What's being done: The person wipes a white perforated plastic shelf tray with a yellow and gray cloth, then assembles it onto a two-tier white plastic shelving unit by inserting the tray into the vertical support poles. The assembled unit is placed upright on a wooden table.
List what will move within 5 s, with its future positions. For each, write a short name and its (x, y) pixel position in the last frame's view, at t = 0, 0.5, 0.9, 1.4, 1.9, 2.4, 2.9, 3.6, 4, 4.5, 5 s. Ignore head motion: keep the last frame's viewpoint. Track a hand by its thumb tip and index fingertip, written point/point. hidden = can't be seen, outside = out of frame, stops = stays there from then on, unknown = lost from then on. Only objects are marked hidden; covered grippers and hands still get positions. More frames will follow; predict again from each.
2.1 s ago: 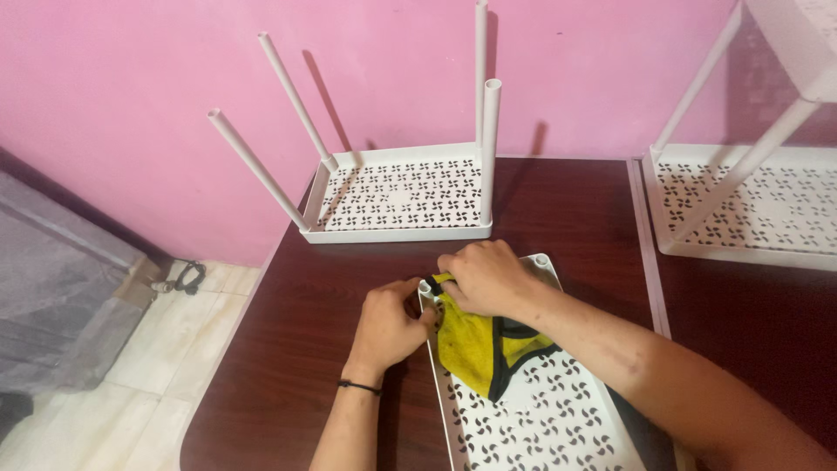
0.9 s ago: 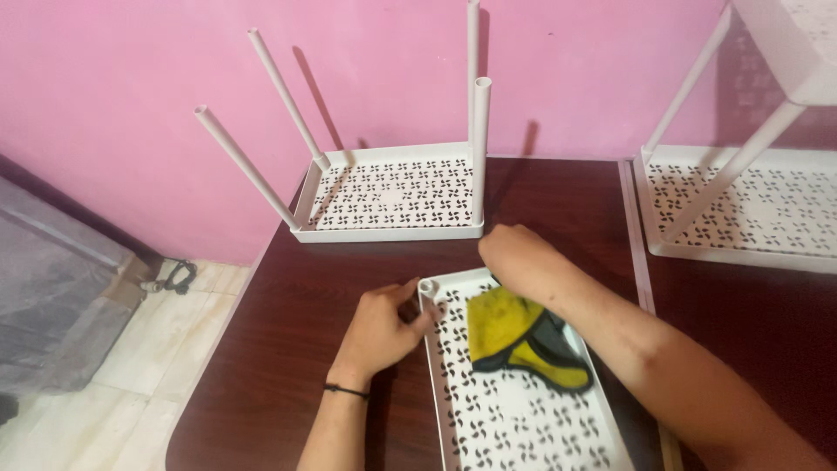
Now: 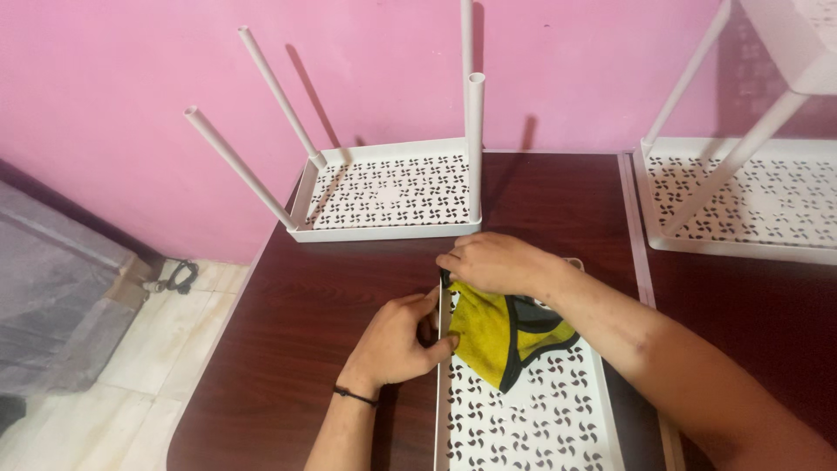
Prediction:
white perforated plastic tray: (523, 382) (522, 382) (521, 382) (520, 383) (525, 383) (524, 384) (537, 373) (478, 340) (480, 348) (494, 333) (492, 328)
yellow and gray cloth: (506, 328) (505, 331) (505, 331) (507, 332) (510, 331) (507, 336) (549, 322) (489, 339) (531, 317) (539, 316) (406, 318)
left hand: (453, 343)/(446, 316) (451, 342)/(444, 315) (448, 340)/(450, 293) (447, 340)/(450, 295) (447, 339)/(448, 302) (448, 338)/(444, 308) (452, 361)/(443, 298) (405, 303)/(401, 302) (405, 305)/(406, 299) (371, 316)/(369, 308) (367, 311)/(366, 309)
right hand: (455, 276)/(445, 262) (452, 285)/(444, 264) (459, 284)/(443, 264) (470, 266)/(442, 260) (455, 284)/(440, 261) (458, 284)/(450, 259) (516, 252)/(512, 247) (424, 299)/(435, 279) (490, 272)/(498, 236) (515, 301)/(542, 282) (400, 311)/(385, 276)

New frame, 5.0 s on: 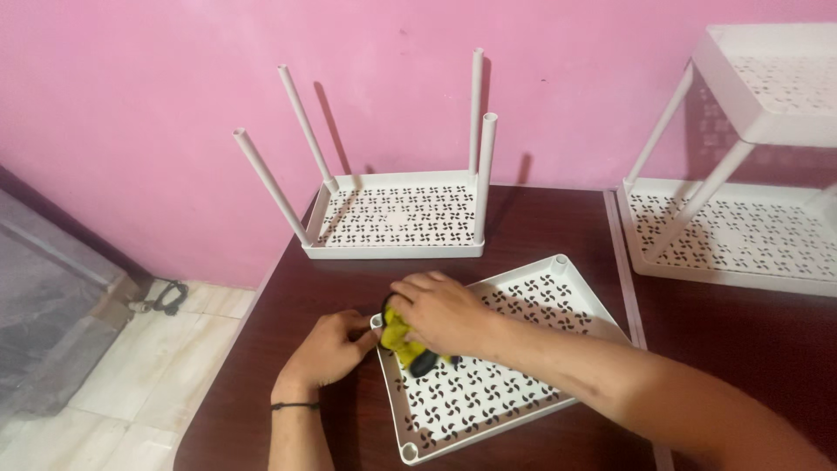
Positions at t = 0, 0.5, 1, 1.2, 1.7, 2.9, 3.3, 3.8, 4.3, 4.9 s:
yellow and gray cloth: (415, 340) (416, 345) (448, 343) (490, 331) (456, 333) (561, 329) (520, 320) (467, 358) (453, 385) (452, 395)
left hand: (379, 333)/(376, 331) (382, 337)/(384, 328) (387, 328)/(384, 321) (390, 329)/(387, 324) (392, 324)/(384, 324) (390, 338)/(387, 323) (400, 376)/(396, 334) (390, 403)/(391, 324) (391, 404)/(391, 325) (390, 408)/(391, 331)
right hand: (409, 334)/(396, 300) (408, 329)/(401, 315) (437, 321)/(436, 322) (477, 309)/(476, 302) (447, 320)/(443, 300) (549, 276)/(547, 256) (488, 348)/(466, 335) (459, 397)/(440, 347) (418, 338)/(416, 326) (446, 369)/(391, 346)

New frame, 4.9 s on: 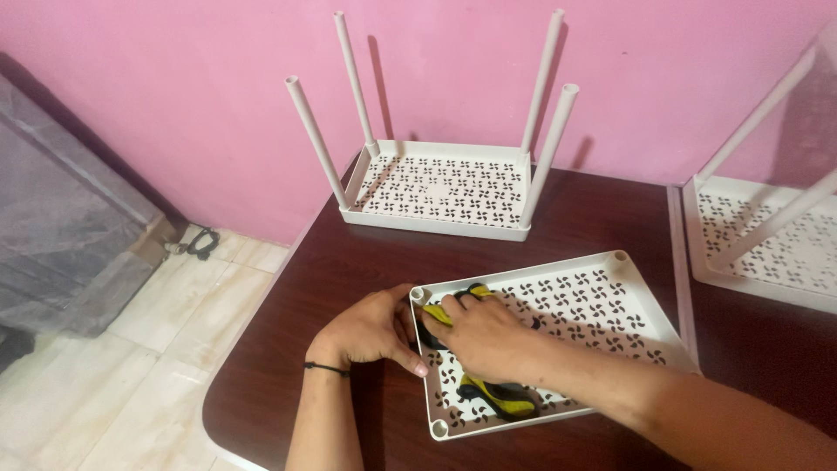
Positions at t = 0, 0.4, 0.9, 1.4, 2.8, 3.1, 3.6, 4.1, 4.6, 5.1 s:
yellow and gray cloth: (484, 372) (493, 368) (467, 351) (465, 365) (497, 398) (491, 401) (494, 363) (510, 383) (502, 382) (490, 369)
left hand: (421, 378)/(426, 300) (421, 379)/(417, 284) (421, 376)/(422, 293) (417, 323)/(424, 278) (426, 294)/(424, 298) (422, 293)/(423, 299) (417, 276)/(407, 299) (418, 274)/(409, 294) stops
right hand: (480, 345)/(424, 314) (443, 363)/(435, 356) (430, 314)/(418, 297) (428, 352)/(428, 331) (469, 429)/(465, 429) (459, 430)/(447, 423) (434, 311)/(429, 310) (442, 376)/(427, 374) (460, 333)/(416, 331) (478, 339)/(423, 335)

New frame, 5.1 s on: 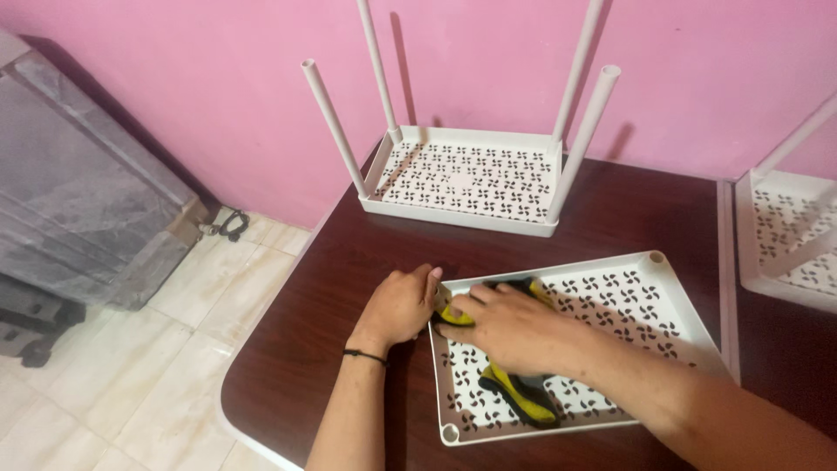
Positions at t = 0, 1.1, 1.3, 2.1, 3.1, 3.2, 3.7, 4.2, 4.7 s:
white perforated plastic tray: (572, 345) (572, 342) (571, 342) (559, 370) (565, 370) (566, 373) (563, 375) (582, 360) (580, 363)
yellow and gray cloth: (510, 370) (510, 384) (506, 400) (511, 417) (530, 409) (531, 387) (534, 389) (557, 406) (546, 419)
left hand: (439, 268)/(432, 287) (449, 274)/(436, 285) (449, 278)/(438, 294) (451, 279)/(444, 271) (452, 271)/(442, 276) (456, 278)/(447, 279) (460, 278)/(450, 281) (457, 288)/(462, 259) (455, 286)/(462, 259)
right hand: (499, 339)/(442, 331) (500, 332)/(459, 293) (506, 366)/(449, 352) (513, 417)/(446, 428) (527, 352)/(463, 329) (528, 336)/(475, 296) (538, 336)/(480, 305) (563, 370)/(483, 369) (521, 390)/(466, 399)

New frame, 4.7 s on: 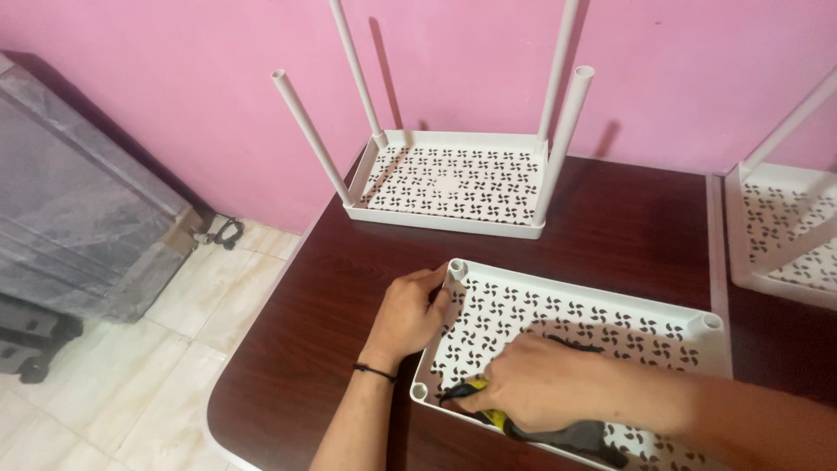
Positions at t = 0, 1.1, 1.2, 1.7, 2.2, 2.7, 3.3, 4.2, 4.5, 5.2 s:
white perforated plastic tray: (574, 365) (574, 367) (570, 370) (568, 374) (570, 374) (563, 380) (565, 371) (556, 366) (557, 369) (565, 361)
yellow and gray cloth: (543, 424) (554, 423) (549, 421) (514, 411) (517, 408) (598, 438) (539, 408) (526, 408) (543, 362) (585, 384)
left hand: (445, 292)/(451, 264) (447, 291)/(452, 272) (445, 289)/(450, 281) (451, 286)/(451, 252) (442, 300)/(457, 256) (442, 298)/(458, 260) (436, 301)/(454, 257) (431, 295)/(444, 255) (444, 287)/(452, 253) (460, 296)/(469, 258)
right hand: (516, 395)/(461, 407) (534, 429)/(513, 424) (528, 425)/(512, 421) (520, 407)/(471, 389) (503, 411)/(445, 401) outside (526, 403)/(472, 384) (542, 371)/(495, 339) (545, 327)/(503, 289) (593, 337)/(539, 300)

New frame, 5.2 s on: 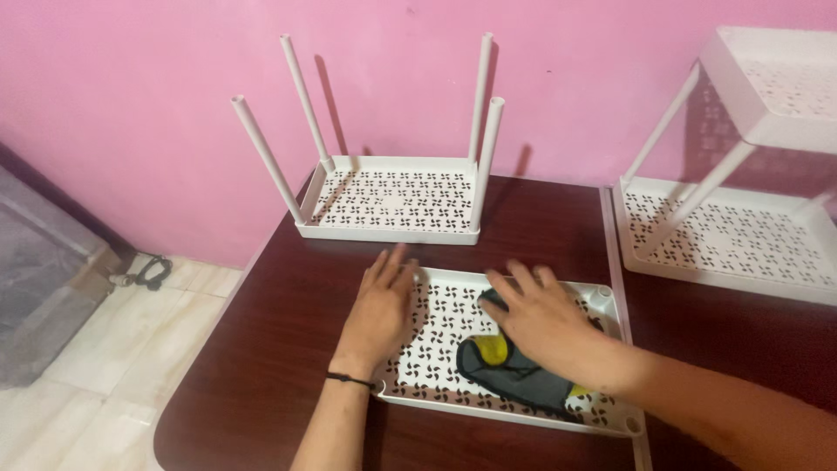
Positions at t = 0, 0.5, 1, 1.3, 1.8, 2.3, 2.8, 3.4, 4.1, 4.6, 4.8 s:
yellow and gray cloth: (523, 364) (520, 350) (531, 373) (533, 374) (531, 373) (538, 352) (502, 347) (511, 352) (498, 332) (549, 350) (554, 351)
left hand: (411, 298)/(417, 263) (416, 314)/(421, 282) (414, 312)/(418, 282) (411, 320)/(417, 284) (408, 321)/(417, 281) (411, 314)/(414, 277) (398, 305)/(411, 277) (399, 307)/(413, 285) (397, 306)/(410, 280) (404, 307)/(406, 285) (428, 329)/(428, 285)
right hand: (526, 322)/(480, 296) (482, 389)/(487, 305) (483, 333)/(486, 319) (475, 325)/(480, 324) (479, 295)/(483, 297) (540, 383)/(483, 373) (481, 364)/(480, 341) (507, 401)/(505, 420) (465, 338)/(443, 312) (500, 328)/(519, 295) (507, 345)/(524, 328)

